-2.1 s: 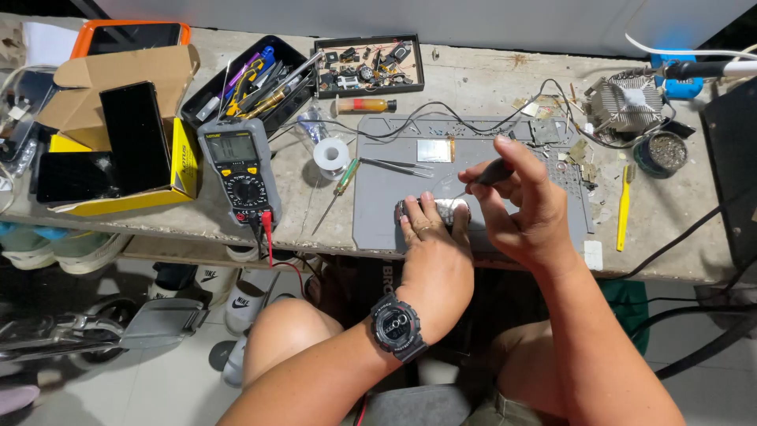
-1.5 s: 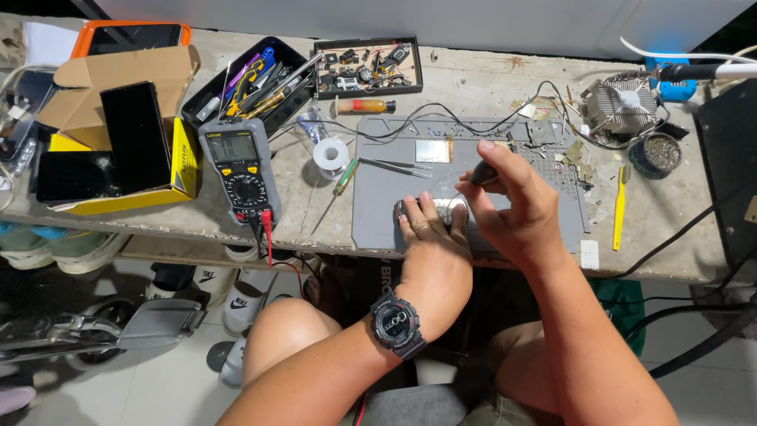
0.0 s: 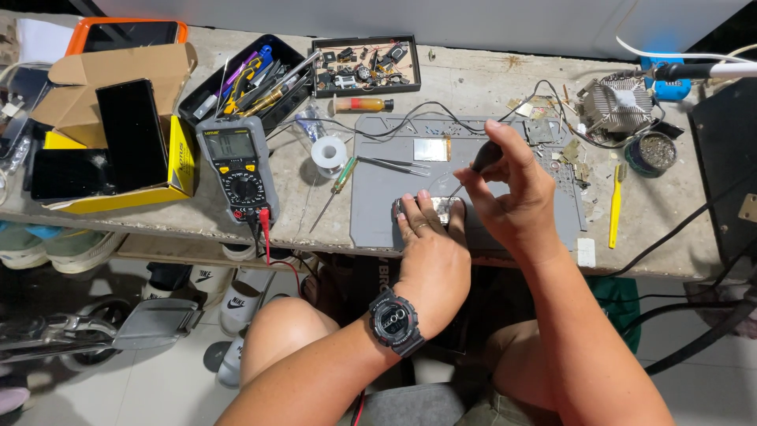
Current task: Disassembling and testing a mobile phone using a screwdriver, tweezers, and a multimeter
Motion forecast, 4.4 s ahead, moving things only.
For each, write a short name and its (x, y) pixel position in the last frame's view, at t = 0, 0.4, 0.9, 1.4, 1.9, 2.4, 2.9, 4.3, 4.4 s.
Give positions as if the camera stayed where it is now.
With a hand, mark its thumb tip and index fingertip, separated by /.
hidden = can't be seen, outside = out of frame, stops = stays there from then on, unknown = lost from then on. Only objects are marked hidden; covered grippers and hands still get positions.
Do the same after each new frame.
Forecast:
black and red screwdriver: (479, 164) (477, 166) (476, 157) (478, 158) (469, 159) (475, 159) (474, 160) (509, 196) (504, 204)
green-handled screwdriver: (337, 187) (337, 187) (337, 187) (337, 187) (337, 187) (337, 187) (337, 187) (340, 168) (333, 174)
left hand: (451, 244)/(455, 200) (452, 247)/(455, 202) (453, 249)/(457, 200) (453, 247)/(458, 199) (450, 247)/(458, 197) (451, 248)/(459, 200) (450, 249)/(459, 200) (359, 193)/(361, 185) (326, 185)/(326, 184)
right hand: (467, 167)/(496, 118) (460, 170)/(479, 126) (466, 166)/(482, 109) (467, 174)/(475, 123) (464, 166)/(456, 123) (457, 165)/(464, 124) (465, 152)/(462, 122) (507, 214)/(520, 197) (505, 224)/(515, 205)

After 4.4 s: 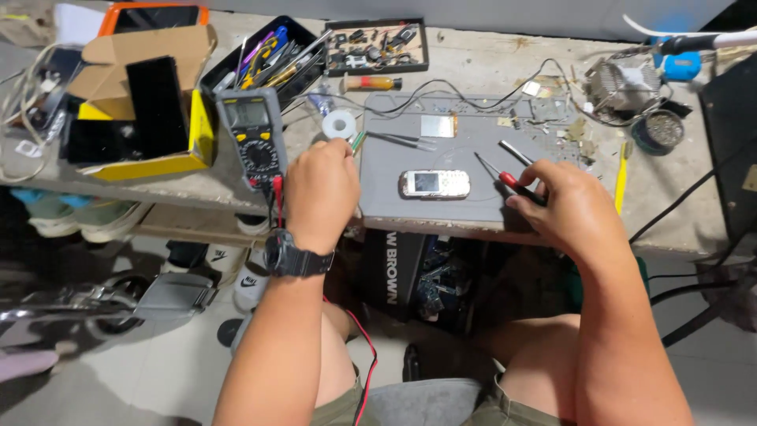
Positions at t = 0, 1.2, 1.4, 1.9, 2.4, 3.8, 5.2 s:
small silver keypad phone: (434, 185) (449, 193) stops
black and red screwdriver: (516, 186) hidden hidden hidden hidden (532, 195) (532, 195)
green-handled screwdriver: (354, 148) (493, 176) (502, 177) (494, 169) (495, 169) (486, 172) (484, 167)
left hand: (347, 161)/(346, 160) (464, 192)/(481, 185) (465, 196)/(482, 188) (445, 190)/(462, 190) (446, 190)/(460, 196) (471, 189)/(471, 197) (448, 191)/(459, 189)
right hand: (517, 205)/(527, 187) (487, 188)/(525, 142) (490, 181)/(519, 144) (488, 170)/(500, 138) (486, 171)/(500, 138) (481, 169)/(473, 151) (475, 184)/(479, 148)

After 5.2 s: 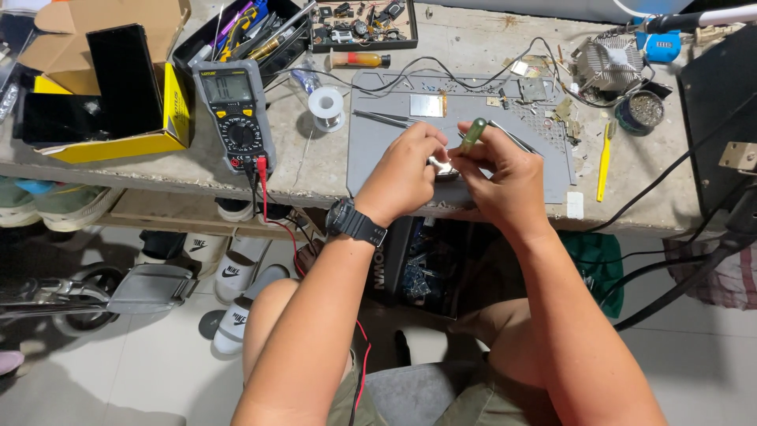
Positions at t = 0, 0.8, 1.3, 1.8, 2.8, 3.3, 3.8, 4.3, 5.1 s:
small silver keypad phone: (433, 166) (436, 166) (434, 168) (434, 168) (418, 165) (412, 165) (410, 165) (407, 167) (414, 167)
green-handled screwdriver: (467, 141) (476, 139) (507, 121) (556, 121) (485, 142) (457, 145) (443, 151) (439, 149) (431, 146)
left hand: (430, 168)/(441, 166) (443, 176)/(442, 172) (441, 163)/(431, 171) (462, 112)/(454, 115) (404, 180)/(416, 148) (404, 182)/(417, 154) (404, 182)/(417, 157) (412, 178)/(422, 164) (424, 172)/(426, 173)
right hand: (457, 160)/(461, 122) (461, 159)/(465, 125) (479, 141)/(490, 110) (527, 136)/(542, 107) (459, 162)/(522, 96) (438, 163)/(479, 103) (433, 164)/(456, 112) (432, 144)/(427, 125) (432, 145)/(417, 137)

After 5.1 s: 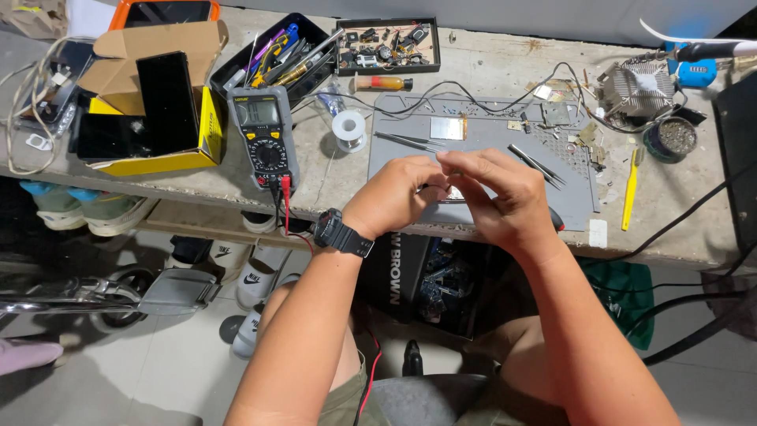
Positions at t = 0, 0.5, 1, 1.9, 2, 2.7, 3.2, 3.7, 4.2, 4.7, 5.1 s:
small silver keypad phone: (435, 189) (437, 190) (445, 186) (443, 186) (443, 185) (440, 189) (435, 191) (435, 189) (445, 187) (468, 185) (468, 185)
green-handled screwdriver: (453, 173) (459, 176) (458, 169) (459, 168) (460, 169) (458, 169) (468, 173) (466, 174) (483, 160) (650, 129) (632, 143)
left hand: (445, 195)/(447, 195) (448, 197)/(445, 194) (446, 195)/(447, 194) (452, 191)/(440, 194) (451, 189)/(438, 194) (445, 199)/(442, 195) (439, 211)/(436, 196) (435, 207)/(433, 198) (438, 201)/(438, 201) (452, 190)/(448, 187) (511, 160)/(509, 160)
right hand: (454, 171)/(439, 164) (454, 176)/(445, 153) (465, 163)/(451, 136) (449, 181)/(449, 164) (448, 182)/(447, 165) (450, 184)/(450, 150) (451, 187)/(462, 144) (453, 187)/(455, 150) (468, 180)/(480, 136) (607, 137)/(656, 105) (599, 153)/(639, 124)

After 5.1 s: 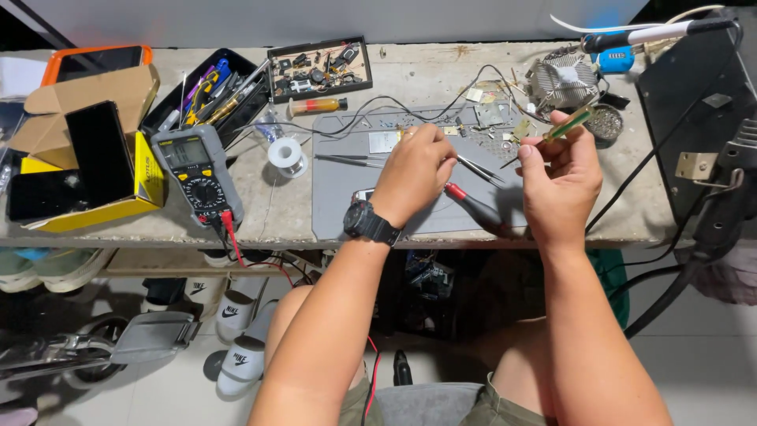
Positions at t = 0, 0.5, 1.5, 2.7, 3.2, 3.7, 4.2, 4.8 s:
small silver keypad phone: (373, 199) (411, 196) (368, 184) (362, 204) (365, 203) (366, 203) (368, 204) (378, 207)
green-handled screwdriver: (554, 133) (493, 163) (429, 183) (420, 160) (416, 159) (417, 158) (400, 166) (399, 152)
left hand: (452, 162)/(450, 162) (412, 181)/(415, 165) (370, 172)/(377, 131) (382, 221)/(375, 181) (381, 219)/(378, 188) (379, 220)/(378, 190) (380, 222)/(380, 192) (400, 183)/(402, 187)
right hand: (526, 146)/(555, 114) (485, 177)/(493, 160) (424, 197)/(421, 178) (420, 164)/(433, 123) (416, 163)/(427, 123) (417, 162)/(425, 123) (401, 167)/(392, 130) (390, 147)/(387, 127)

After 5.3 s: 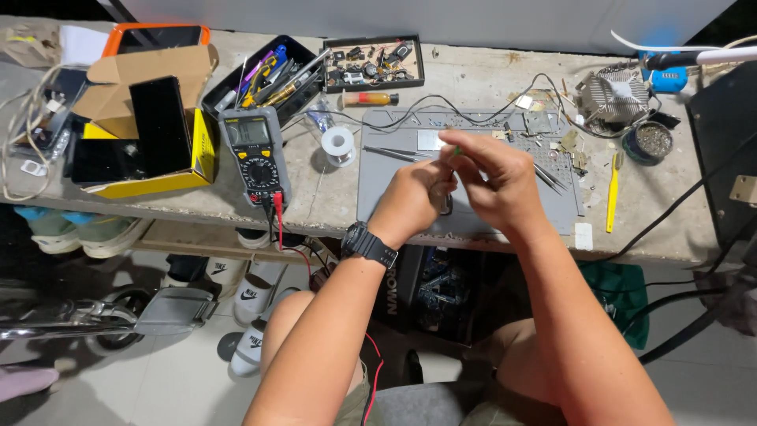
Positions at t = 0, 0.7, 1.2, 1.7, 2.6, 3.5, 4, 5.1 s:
small silver keypad phone: (438, 205) (439, 208) (438, 208) (439, 210) (442, 207) (442, 207) (437, 201) (417, 193)
green-handled screwdriver: (454, 156) (459, 160) (458, 155) (459, 160) (500, 145) (624, 148) (500, 173) (466, 175)
left hand: (446, 185)/(451, 192) (452, 188)/(448, 191) (451, 186)/(449, 186) (446, 193)/(442, 190) (442, 190)/(437, 196) (505, 164)/(508, 164) (431, 204)/(444, 171) (423, 211)/(428, 179)
right hand: (453, 157)/(442, 136) (468, 148)/(454, 125) (458, 167)/(451, 147) (447, 174)/(454, 157) (474, 164)/(488, 131) (583, 164)/(617, 135) (476, 195)/(534, 133) (450, 186)/(486, 136)

